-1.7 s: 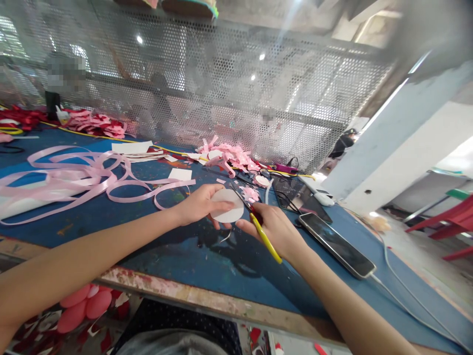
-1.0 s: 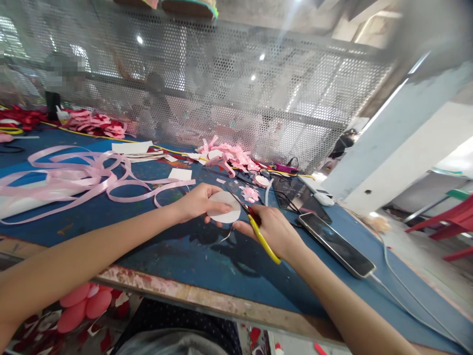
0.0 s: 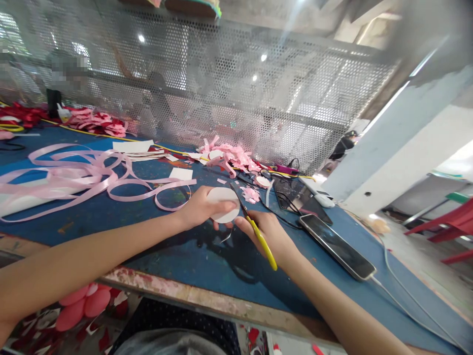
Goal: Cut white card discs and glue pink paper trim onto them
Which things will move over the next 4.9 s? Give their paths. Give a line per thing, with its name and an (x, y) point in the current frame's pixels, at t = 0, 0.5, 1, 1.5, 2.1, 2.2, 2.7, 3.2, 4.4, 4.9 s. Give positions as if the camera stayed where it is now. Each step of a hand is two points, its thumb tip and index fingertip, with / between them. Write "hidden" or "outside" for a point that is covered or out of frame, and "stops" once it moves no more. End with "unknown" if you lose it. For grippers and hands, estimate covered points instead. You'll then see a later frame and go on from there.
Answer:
yellow and red handled scissors: (251, 223) (250, 227) (250, 226) (254, 220) (252, 224) (253, 225) (253, 227) (252, 224) (266, 201) (276, 199)
white card disc with red back: (223, 205) (223, 210) (222, 211) (226, 203) (226, 207) (226, 208) (225, 210) (224, 219) (236, 211) (245, 200)
left hand: (237, 205)/(237, 206) (239, 213)/(237, 214) (236, 215)/(234, 217) (236, 203)/(235, 202) (238, 205)/(235, 205) (238, 205)/(236, 205) (238, 210)/(236, 212) (237, 227)/(236, 227) (237, 201)/(235, 213) (240, 239)/(242, 214)
right hand: (231, 217)/(247, 233) (228, 221)/(249, 230) (228, 223)/(249, 235) (233, 212)/(253, 232) (232, 218)/(247, 232) (231, 218)/(247, 232) (230, 223)/(253, 229) (227, 226)/(256, 235) (243, 207)/(252, 207) (253, 197)/(260, 199)

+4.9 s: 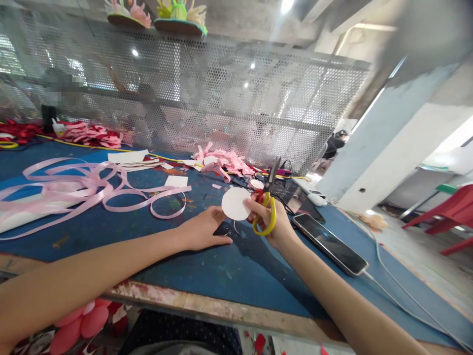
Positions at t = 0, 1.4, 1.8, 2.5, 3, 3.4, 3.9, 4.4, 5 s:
yellow and red handled scissors: (265, 200) (261, 201) (262, 201) (261, 202) (260, 201) (259, 202) (263, 202) (259, 206) (247, 210)
white card disc with red back: (236, 203) (238, 206) (239, 207) (237, 208) (237, 208) (237, 208) (238, 205) (234, 207) (220, 197)
thin white card offcut: (235, 228) (277, 269) (287, 287) hidden hidden hidden hidden hidden hidden
left hand: (234, 242)/(236, 217) (282, 322)/(288, 274) (294, 344)/(304, 297) outside outside outside (256, 247)/(267, 248) (238, 203)/(234, 203) (227, 191)/(222, 190)
right hand: (243, 199)/(251, 201) (244, 203)/(251, 204) (245, 204)/(251, 204) (244, 204)/(250, 204) (244, 204)/(250, 205) (244, 204)/(250, 205) (245, 203)/(251, 205) (243, 206)/(250, 209) (243, 213)/(250, 208)

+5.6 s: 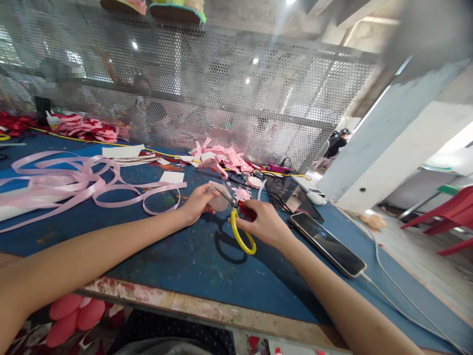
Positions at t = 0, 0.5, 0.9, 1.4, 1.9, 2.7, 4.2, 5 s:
left hand: (223, 192)/(222, 191) (221, 190)/(218, 190) (221, 189)/(219, 190) (225, 191)/(221, 189) (231, 207)/(223, 200) (225, 206)/(219, 198) (225, 192)/(221, 191) (223, 189)/(221, 191)

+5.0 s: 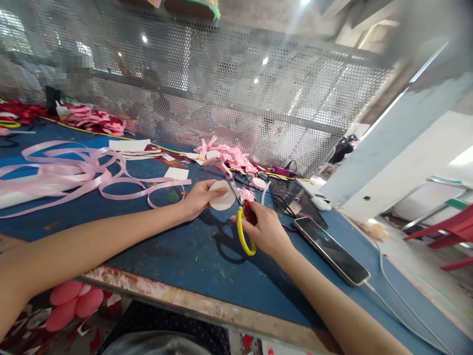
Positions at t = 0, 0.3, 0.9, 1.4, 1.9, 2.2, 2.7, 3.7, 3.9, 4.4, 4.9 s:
yellow and red handled scissors: (242, 211) (243, 210) (244, 216) (244, 214) (244, 215) (245, 214) (245, 214) (246, 208) (245, 209) (258, 207) (258, 207)
left hand: (230, 188)/(227, 190) (230, 187)/(227, 189) (232, 195)/(230, 195) (232, 195)/(227, 195) (229, 189)/(226, 186) (231, 192)/(229, 191) (231, 192)/(227, 191) (235, 190)/(230, 186) (238, 203)/(231, 195) (226, 183)/(225, 188) (261, 300)/(262, 244)
right hand: (233, 213)/(251, 220) (235, 211)/(253, 220) (234, 219)/(251, 219) (234, 217)/(255, 223) (234, 218)/(249, 217) (234, 217)/(251, 220) (233, 218)/(256, 222) (242, 212)/(249, 201) (242, 212)/(250, 202) (256, 203)/(262, 195) (253, 202)/(261, 196)

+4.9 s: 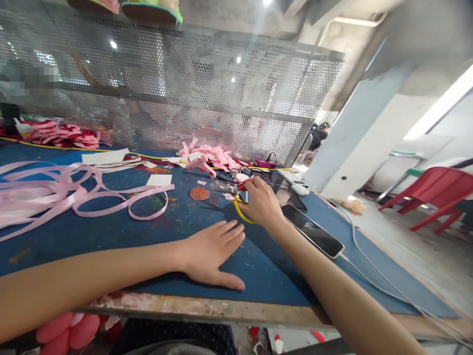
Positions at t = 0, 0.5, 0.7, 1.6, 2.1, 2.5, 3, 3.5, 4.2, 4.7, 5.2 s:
yellow and red handled scissors: (239, 201) (237, 201) (241, 201) (248, 197) (249, 197) (249, 197) (248, 197) (250, 195) (251, 190) (251, 190) (256, 190)
square white and red card: (159, 180) (159, 180) (159, 180) (159, 180) (159, 180) (159, 180) (159, 180) (159, 180) (162, 179) (191, 161) (230, 244)
left hand: (245, 288)/(246, 236) outside/(297, 304) outside (237, 209)/(238, 205) (232, 225)/(226, 200) (235, 230)/(226, 202) (251, 260)/(234, 216) unknown
right hand: (234, 198)/(242, 190) (232, 200)/(239, 191) (236, 199)/(243, 191) (240, 194)/(248, 186) (241, 194)/(249, 186) (241, 194)/(249, 188) (239, 195)/(249, 191) (242, 191)/(251, 185) (243, 188)/(251, 185) (244, 188)/(252, 185) (247, 185)/(258, 191)

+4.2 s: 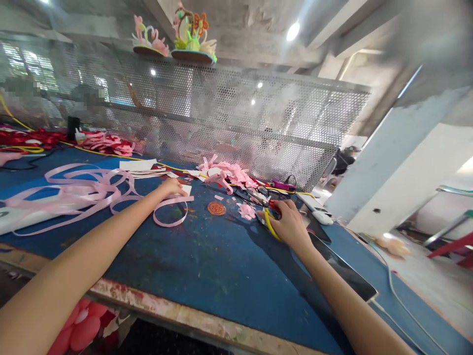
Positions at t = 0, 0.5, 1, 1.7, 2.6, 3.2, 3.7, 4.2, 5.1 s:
yellow and red handled scissors: (268, 212) (269, 212) (274, 213) (273, 213) (271, 213) (266, 219) (265, 226) stops
white card disc with red back: (216, 208) (216, 208) (216, 208) (214, 196) (230, 213) (230, 213) hidden hidden hidden
square white and red card: (183, 190) (212, 177) (244, 265) (244, 264) (247, 261) (229, 191) (240, 200) stops
left hand: (189, 194)/(183, 186) (212, 176)/(212, 173) (257, 236)/(258, 248) (214, 195)/(215, 194) (250, 275)/(258, 259) (233, 190)/(231, 195) (244, 200)/(242, 201) (245, 200)/(242, 202) (243, 205)/(237, 208)
right hand: (260, 209)/(269, 206) (262, 209)/(269, 206) (265, 206)/(276, 214) (264, 208)/(274, 213) (262, 208)/(273, 214) (253, 211)/(263, 220) (256, 215)/(256, 228) (256, 213)/(259, 231) (252, 213)/(262, 229)

